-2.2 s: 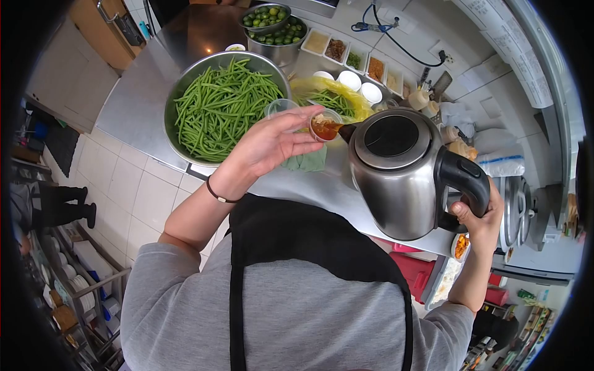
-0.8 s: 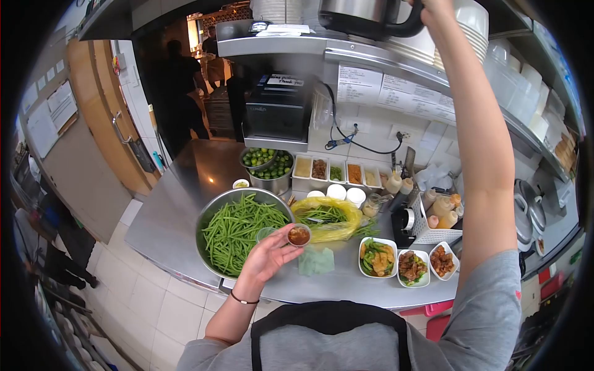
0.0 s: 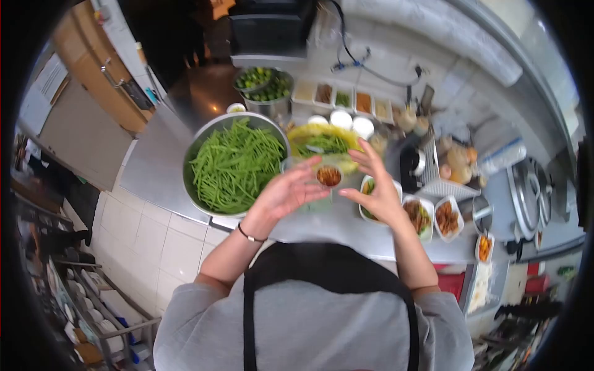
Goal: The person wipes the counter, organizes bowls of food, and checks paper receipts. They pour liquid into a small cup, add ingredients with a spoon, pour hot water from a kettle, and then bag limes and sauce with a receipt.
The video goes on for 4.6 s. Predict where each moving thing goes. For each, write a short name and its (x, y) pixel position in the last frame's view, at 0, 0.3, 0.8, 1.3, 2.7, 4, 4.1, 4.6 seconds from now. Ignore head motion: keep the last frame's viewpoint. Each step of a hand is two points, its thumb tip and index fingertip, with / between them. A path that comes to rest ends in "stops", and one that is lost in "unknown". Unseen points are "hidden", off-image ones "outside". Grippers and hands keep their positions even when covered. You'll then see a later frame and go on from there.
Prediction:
small clear cup of chili sauce: (328, 175) (353, 190) (354, 196) (345, 197) (353, 183) (340, 212) stops
small clear plastic lid: (293, 165) (321, 175) (332, 192) (344, 196) (351, 178) (339, 210) stops
small clear plastic bag: hidden hidden hidden hidden hidden (525, 145) (526, 138) (518, 129)
left hand: (309, 167)/(320, 158) (336, 176)/(349, 170) (331, 185)/(341, 189) (340, 192)/(340, 191) (355, 164)/(362, 176) (342, 196)/(339, 192) (345, 192)/(342, 188) (354, 189)/(350, 185)
right hand: (343, 192)/(362, 137) (351, 203)/(375, 164) (351, 205)/(370, 176) (342, 207)/(358, 177) (368, 203)/(371, 194) (535, 139)/(535, 139) (538, 133)/(539, 133) (530, 129)/(531, 133)

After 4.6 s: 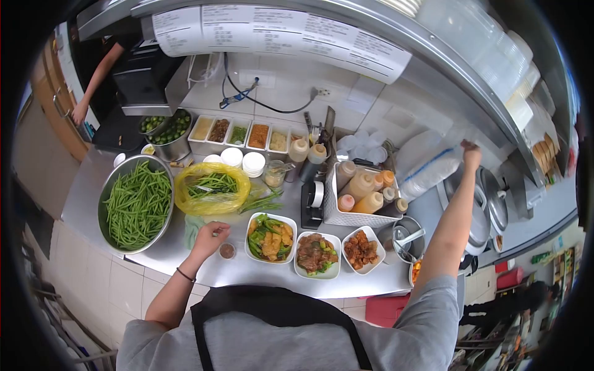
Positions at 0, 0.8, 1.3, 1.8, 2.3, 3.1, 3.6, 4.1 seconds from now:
small clear cup of chili sauce: (226, 250) (226, 250) (226, 250) (223, 253) (232, 249) (242, 243) (200, 239) (198, 230)
small clear plastic bag: (447, 139) (335, 160) (205, 183) (179, 197) (200, 205) (244, 236) (204, 228) (204, 222)
left hand: (227, 230)/(227, 225) (259, 227)/(261, 215) (201, 217)/(207, 213) (157, 206)/(163, 195) (216, 240)/(222, 228) (194, 248)/(196, 243) (155, 160)/(155, 154) (162, 96)/(161, 93)
right hand: (463, 136)/(466, 140) (344, 158)/(339, 160) (219, 209)/(221, 204) (224, 246)/(229, 239) (223, 225)/(224, 218) (230, 231)/(231, 220) (209, 230)/(208, 224) (240, 239)/(242, 230)

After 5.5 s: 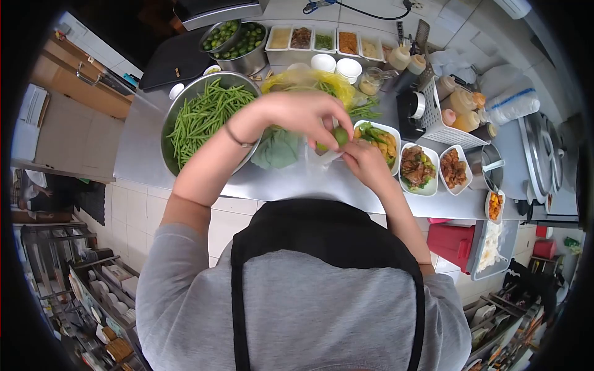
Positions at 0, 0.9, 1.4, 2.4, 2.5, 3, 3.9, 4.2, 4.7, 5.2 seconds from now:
small clear plastic bag: (325, 151) (324, 129) (300, 138) (324, 126) (320, 125) (320, 139) (366, 99) (333, 104) (338, 107) (339, 83)
left hand: (330, 146)/(345, 137) (305, 117)/(311, 109) (325, 160)/(319, 135) (331, 149)/(328, 137) (331, 148)/(329, 135) (327, 146)/(324, 140) (369, 88)/(363, 85) (336, 93)/(331, 90) (341, 103)/(341, 95) (339, 68)/(337, 59)
right hand: (344, 155)/(341, 148) (346, 134)/(346, 128) (306, 145)/(302, 140) (327, 129)/(340, 132) (320, 131)/(331, 131) (330, 146)/(338, 138) (330, 99)/(324, 107) (350, 96)/(348, 103) (362, 88)/(354, 86) (346, 93)/(345, 85)

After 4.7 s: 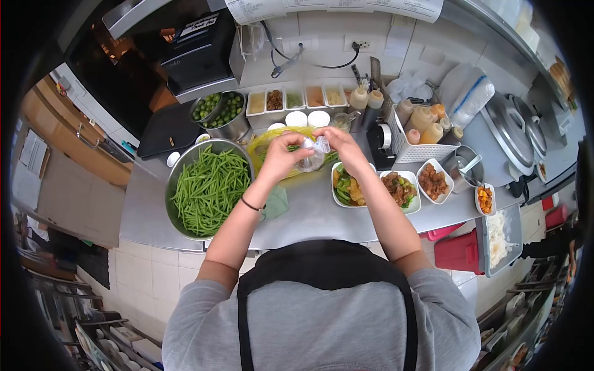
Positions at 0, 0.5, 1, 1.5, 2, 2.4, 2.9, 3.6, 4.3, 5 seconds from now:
small clear plastic bag: (312, 154) (307, 134) (314, 161) (317, 174) (302, 193) stops
white paper receipt: (371, 6) (371, 6) (371, 6) (371, 6) (387, 1) (297, 140) (279, 163) (286, 162) (291, 157) (310, 174)
left hand: (310, 149)/(308, 143) (301, 121)/(297, 115) (311, 137)/(312, 133) (323, 172)/(321, 171) (309, 175)/(299, 152) (292, 143)/(293, 134) (274, 164)/(273, 155) (279, 163)/(280, 154) (282, 153)/(287, 145) (295, 173)/(302, 161)
right hand: (323, 133)/(317, 133) (308, 140)/(306, 134) (314, 133)/(314, 129) (324, 120)/(325, 120) (388, 20)/(384, 21) (334, 153)/(336, 144) (381, 155)/(389, 147) (387, 154)/(387, 152) (377, 152)/(378, 156) (310, 162)/(318, 159)

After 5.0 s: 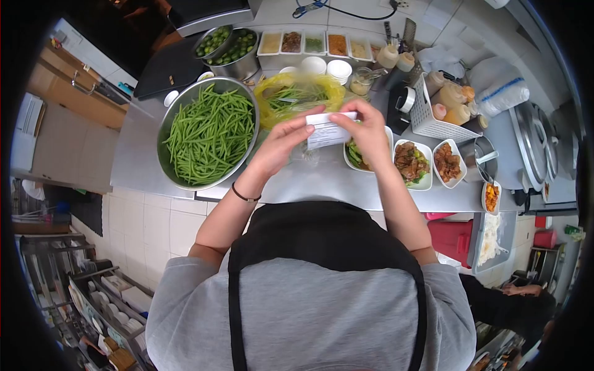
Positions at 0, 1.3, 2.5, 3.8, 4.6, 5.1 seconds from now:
small clear plastic bag: (309, 155) (311, 153) (247, 80) hidden hidden hidden
white paper receipt: (329, 130) (310, 130) (219, 46) (264, 53) stops
left hand: (311, 126)/(319, 113) (308, 124)/(307, 106) (209, 44)/(209, 43) (281, 72)/(284, 67) (331, 141)/(335, 139) (350, 142)/(354, 141)
right hand: (331, 116)/(341, 113) (314, 118)/(315, 115) (250, 84)/(250, 84) (323, 156)/(322, 146) (377, 185)/(378, 174) (448, 217)/(450, 212)

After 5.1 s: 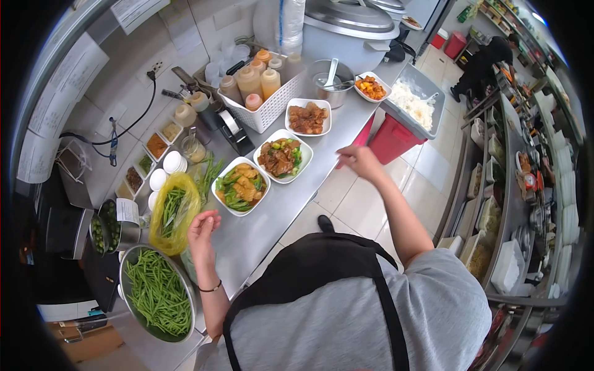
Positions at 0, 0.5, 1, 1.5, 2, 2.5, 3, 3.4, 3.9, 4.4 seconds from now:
white square bowl of orange glazed food: (371, 87) (370, 88) (379, 95) (295, 189) (230, 273) (229, 290) (226, 281) (225, 275) stops
light green cloth: (188, 263) (188, 263) (188, 263) (188, 263) (188, 263) (192, 262) (201, 250) (204, 258) (214, 250) (216, 243)
left hand: (210, 215)/(213, 210) (300, 162)/(299, 159) (316, 157)/(315, 155) (241, 208)/(244, 200) (213, 305)/(210, 293) (228, 320)/(222, 310) (224, 311)/(219, 301) (221, 304)/(217, 296) (216, 304)/(213, 295) (216, 303)/(212, 295)
right hand: (342, 158)/(340, 151) (386, 91)/(389, 89) (397, 96)/(396, 92) (314, 163)/(299, 155) (205, 254)/(201, 256) (187, 245)/(185, 243) (190, 237)/(188, 233) (206, 261)/(202, 260) (206, 253)/(206, 263) (207, 247)/(209, 256)

